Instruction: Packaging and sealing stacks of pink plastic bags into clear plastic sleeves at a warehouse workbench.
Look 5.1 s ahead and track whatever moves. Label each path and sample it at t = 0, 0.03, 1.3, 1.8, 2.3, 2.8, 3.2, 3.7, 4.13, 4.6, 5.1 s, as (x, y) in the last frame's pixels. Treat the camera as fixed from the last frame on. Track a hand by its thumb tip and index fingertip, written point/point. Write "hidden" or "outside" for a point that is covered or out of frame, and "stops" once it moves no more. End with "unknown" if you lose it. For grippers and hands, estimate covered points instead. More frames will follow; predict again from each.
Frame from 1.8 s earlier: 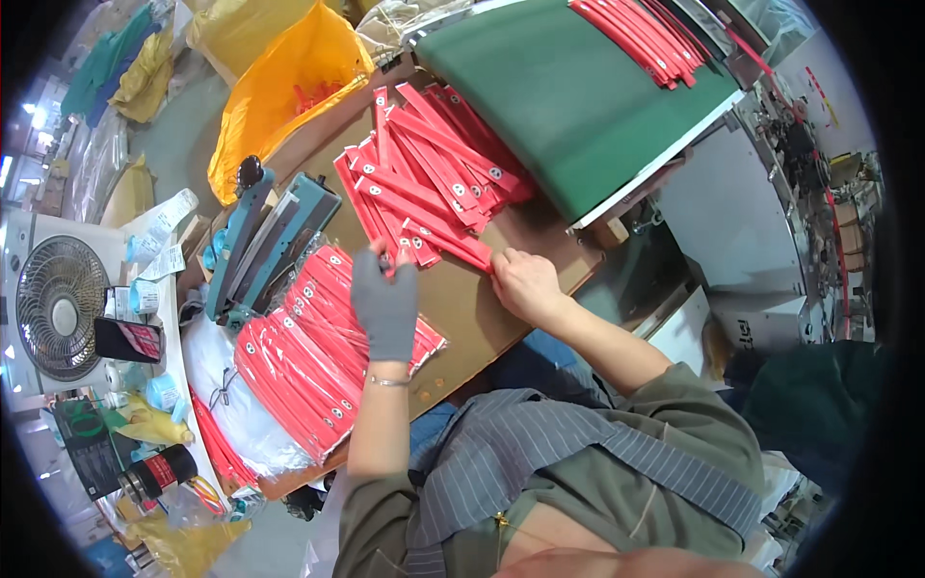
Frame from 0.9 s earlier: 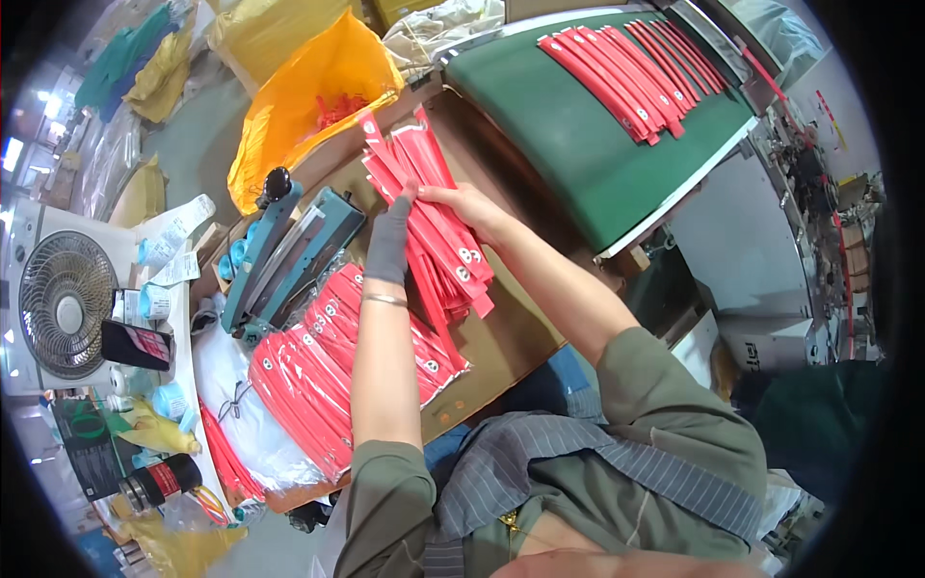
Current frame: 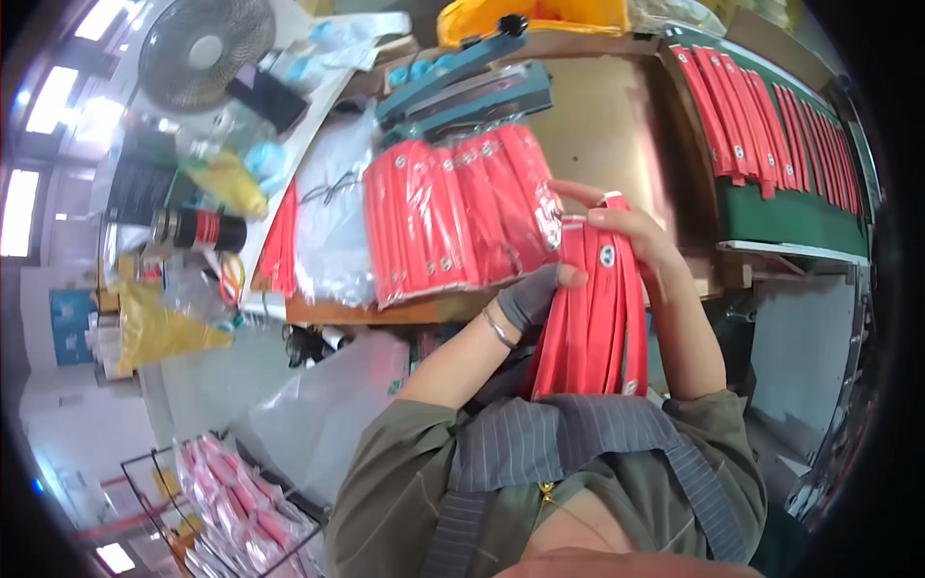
bundle of red chopstick packets: (596, 306) (583, 312) (570, 370) (584, 344) (663, 206) (682, 214) (636, 261) (512, 217) (491, 172) (493, 173) (509, 213)
clear plastic sleeve: hidden hidden (492, 230) (587, 311) (665, 221) (682, 214) (636, 261) (511, 209) (492, 168) (494, 170) (509, 209)
teal heat sealer: (465, 90) (465, 90) (465, 90) (465, 90) (465, 90) (465, 90) (465, 90) (465, 90) (441, 90) (447, 99) (455, 94)
sealed pack of red packets: (509, 199) (509, 199) (509, 199) (509, 199) (509, 199) (509, 199) (509, 199) (509, 199) (509, 199) (509, 199) (536, 290)
left hand: (581, 287)/(619, 256) (570, 281)/(608, 260) (573, 303)/(542, 301) (574, 368)/(548, 372) (602, 176)/(597, 182) (631, 154)/(631, 145) (629, 193)/(623, 133) (488, 177)/(487, 168) (465, 135)/(464, 131) (463, 140)/(446, 140) (476, 209)/(468, 206)
right hand: (596, 216)/(565, 187) (583, 223)/(547, 204) (569, 268)/(550, 227) (605, 356)/(615, 352) (727, 191)/(721, 179) (756, 197)/(748, 193) (669, 223)/(687, 209) (515, 80)/(529, 77) (477, 24)/(491, 22) (500, 48)/(510, 56) (503, 211)/(531, 181)

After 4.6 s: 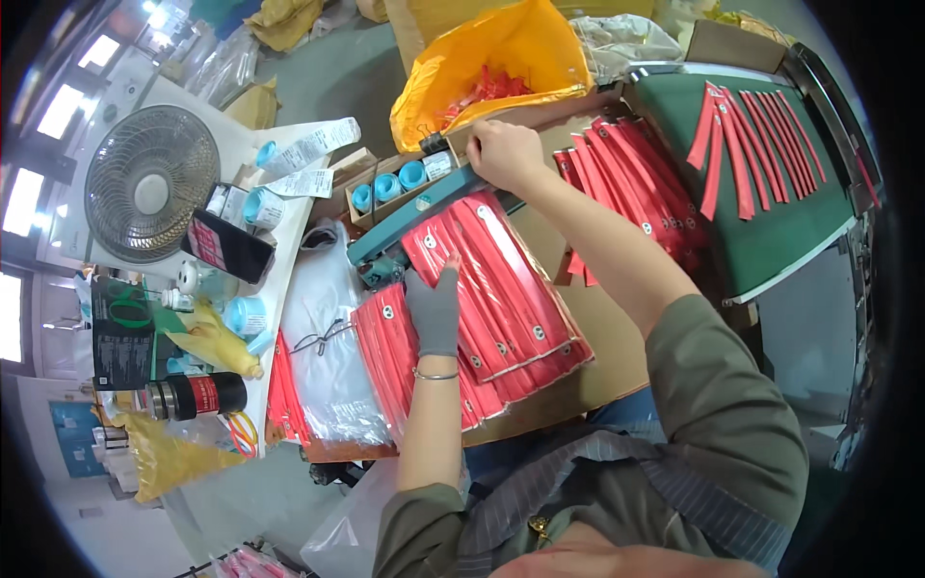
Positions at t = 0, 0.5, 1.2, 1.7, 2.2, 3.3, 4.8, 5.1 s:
bundle of red chopstick packets: (491, 283) (516, 322) outside (369, 515) hidden hidden hidden hidden
clear plastic sleeve: (491, 280) (515, 318) outside (369, 515) hidden hidden hidden hidden
sealed pack of red packets: (542, 367) (567, 405) outside hidden hidden hidden hidden hidden
large translucent plastic sack: (354, 527) (354, 527) (408, 514) (390, 500) (447, 526) stops
bundle of red chopstick packets: (629, 191) (629, 191) (629, 191) (629, 191) (615, 213) (580, 228) (526, 423) (551, 411)
left hand: (454, 257)/(434, 255) (483, 330)/(471, 319) (371, 574)/outside outside (382, 504)/(370, 482) (580, 182)/(578, 182) (362, 256)/(356, 243) (382, 293)/(371, 276)
right hand: (472, 140)/(483, 144) (512, 327)/(531, 280) outside/(287, 559) (373, 492)/(333, 486) (620, 154)/(652, 121) (589, 192)/(582, 191) (505, 392)/(491, 376) (547, 376)/(536, 360)

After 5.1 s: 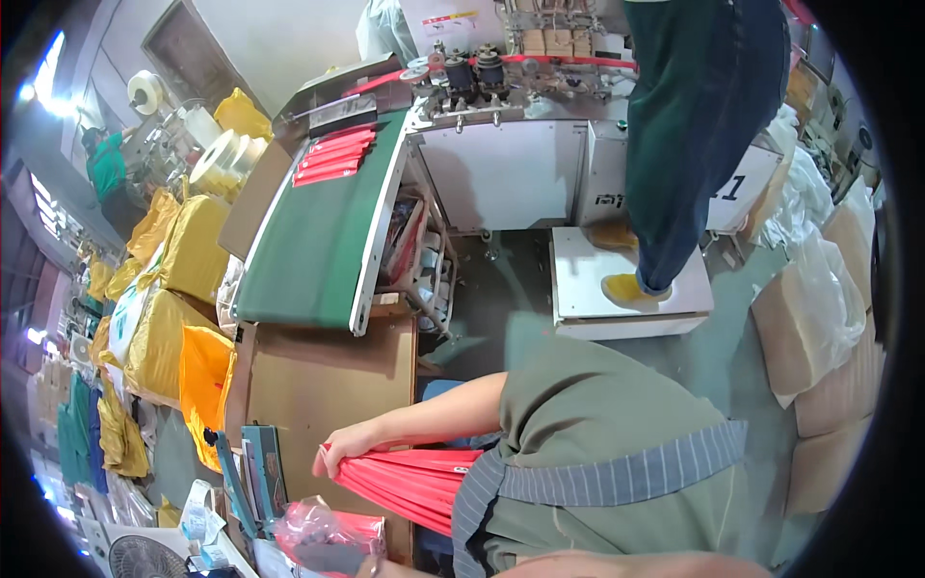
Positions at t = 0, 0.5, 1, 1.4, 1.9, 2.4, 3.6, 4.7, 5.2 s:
bundle of red chopstick packets: (405, 484) (409, 485) (383, 450) (350, 469) (280, 438) (271, 480) (309, 488) (324, 470) (324, 470)
clear plastic sleeve: (315, 527) (300, 454) (374, 446) (352, 467) (287, 434) (277, 477) (308, 489) (324, 470) (324, 470)
handful of red chopstick wrappers: hidden hidden hidden hidden hidden hidden hidden (261, 145) (383, 464)
left hand: (305, 534)/(291, 533) (344, 492)/(349, 490) (433, 484)/(433, 498) (313, 472)/(311, 475) (250, 451)/(252, 445) (240, 464)/(224, 450) (286, 499)/(288, 497) (291, 399)/(296, 399) (397, 479)/(410, 474)
right hand: (332, 482)/(326, 482) (329, 458)/(326, 468) (428, 463)/(412, 459) (328, 429)/(325, 422) (269, 357)/(268, 358) (245, 432)/(256, 426) (228, 430)/(225, 412) (279, 160)/(280, 161) (312, 384)/(314, 426)

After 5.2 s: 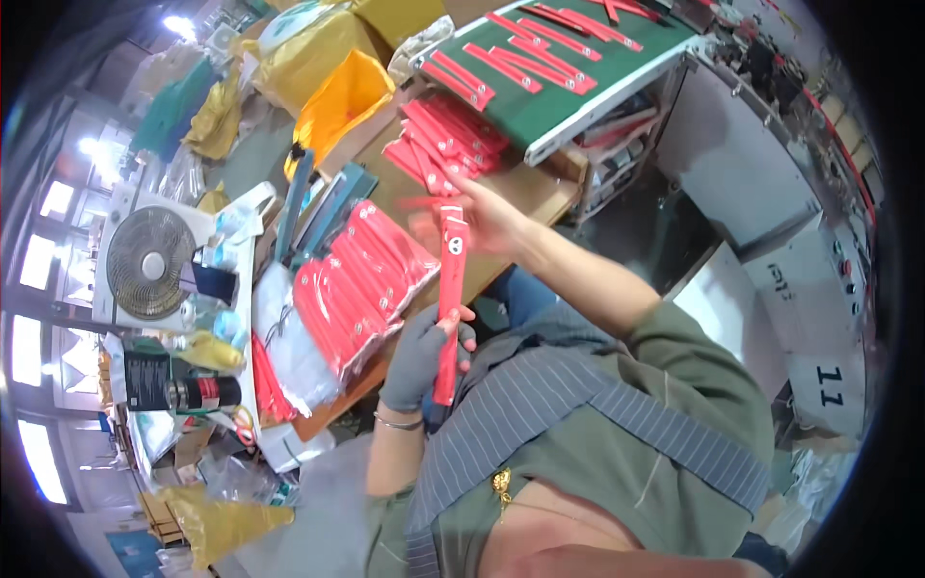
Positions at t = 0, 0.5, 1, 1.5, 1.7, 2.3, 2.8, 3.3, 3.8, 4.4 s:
handful of red chopstick wrappers: (451, 289) (366, 307) (319, 279) (347, 273) (349, 273) (337, 274) (342, 290) (350, 306) (332, 311) (350, 296)
wooden chopsticks: hidden hidden hidden (350, 216) (357, 214) (412, 371) (322, 212) (327, 253) (371, 60) (383, 198)
left hand: (451, 312)/(463, 316) (372, 365)/(387, 374) (345, 286)/(360, 278) (367, 297)/(392, 309) (369, 292)/(395, 302) (346, 300)/(382, 311) (361, 316)/(378, 314) (363, 328)/(396, 334) (345, 330)/(370, 329) (358, 324)/(396, 340)
right hand: (450, 172)/(420, 209) (360, 85)/(351, 101) (377, 287)/(396, 283) (354, 246)/(359, 263) (346, 215)/(348, 223) (369, 253)/(363, 254) (306, 220)/(327, 223) (344, 265)/(340, 268) (358, 93)/(345, 93) (329, 149)/(329, 175)

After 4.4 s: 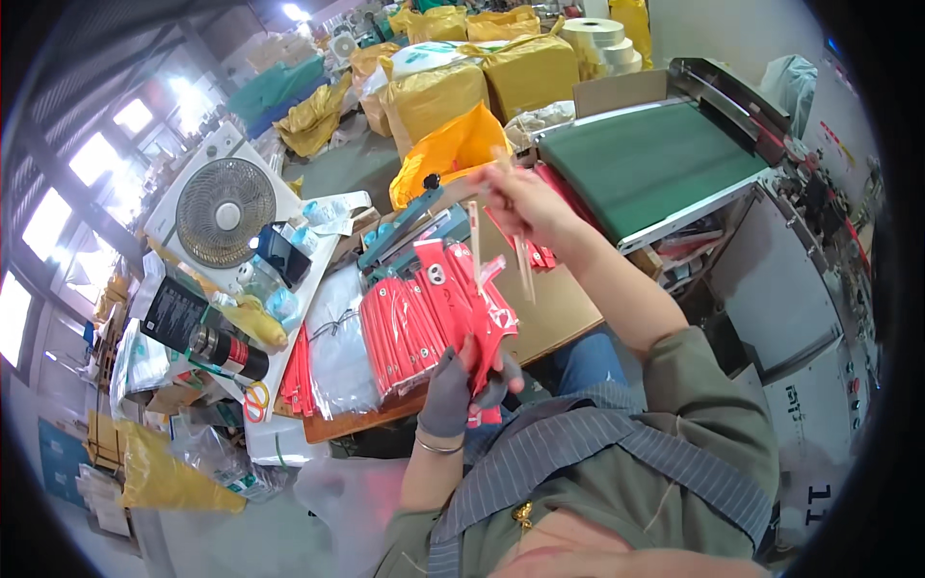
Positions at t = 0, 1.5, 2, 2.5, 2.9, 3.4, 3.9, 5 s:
handful of red chopstick wrappers: (465, 311) (527, 286) (492, 152) hidden hidden hidden hidden hidden
wooden chopsticks: (517, 238) (833, 258) hidden hidden hidden hidden hidden hidden
bundle of red chopstick packets: (546, 217) (546, 217) (546, 217) (538, 214) (555, 227) (543, 226) (531, 225) (521, 212)
few loose red chopstick packets: hidden hidden hidden (299, 358) (303, 366) (372, 266) (495, 220) hidden
left hand: (463, 338)/(494, 361) (537, 278)/(540, 299) (484, 142)/(494, 153) (404, 294)/(406, 295) (311, 380)/(300, 376) (371, 298)/(391, 310) (501, 237)/(502, 247) (533, 250)/(506, 209)
right hand: (486, 181)/(477, 203) (833, 250)/(833, 251) (821, 288)/(834, 287) (568, 214)/(575, 182) (555, 198)/(577, 181) (549, 201)/(576, 190) (536, 202)/(564, 203) (519, 229)/(515, 175)

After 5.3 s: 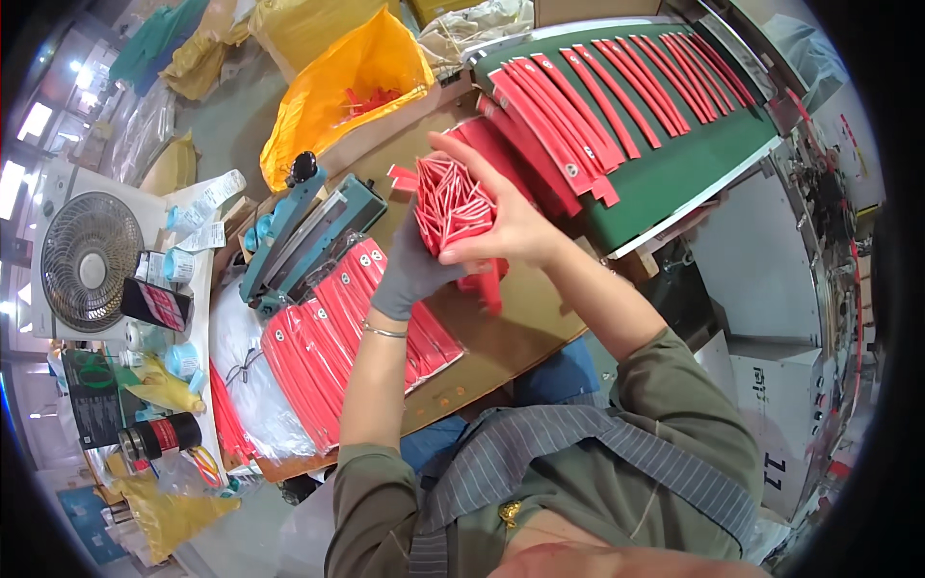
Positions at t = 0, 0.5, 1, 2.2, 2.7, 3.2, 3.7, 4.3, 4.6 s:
teal heat sealer: (309, 238) (309, 238) (309, 238) (309, 238) (309, 238) (309, 238) (309, 238) (273, 251) (300, 244)
bundle of red chopstick packets: (455, 214) (460, 412) (440, 451) (491, 435) (512, 301) (511, 339) (385, 345) (365, 286) (371, 291)
clear plastic sleeve: hidden hidden (263, 407) (489, 432) (513, 303) (509, 332) (380, 340) (361, 284) (368, 289)
left hand: (481, 269)/(441, 186) (436, 392)/(466, 352) (232, 382)/(242, 389) (502, 483)/(476, 491) (396, 312)/(400, 301) (439, 317)/(449, 292) (374, 326)/(368, 307) (319, 271)/(321, 263) (322, 271)/(325, 266)
right hand: (449, 263)/(441, 143) (423, 354)/(395, 340) (384, 395)/(365, 381) (537, 458)/(545, 447) (597, 245)/(587, 221) (608, 249)/(611, 204) (339, 240)/(364, 234) (245, 180)/(258, 168) (319, 167)/(332, 167)

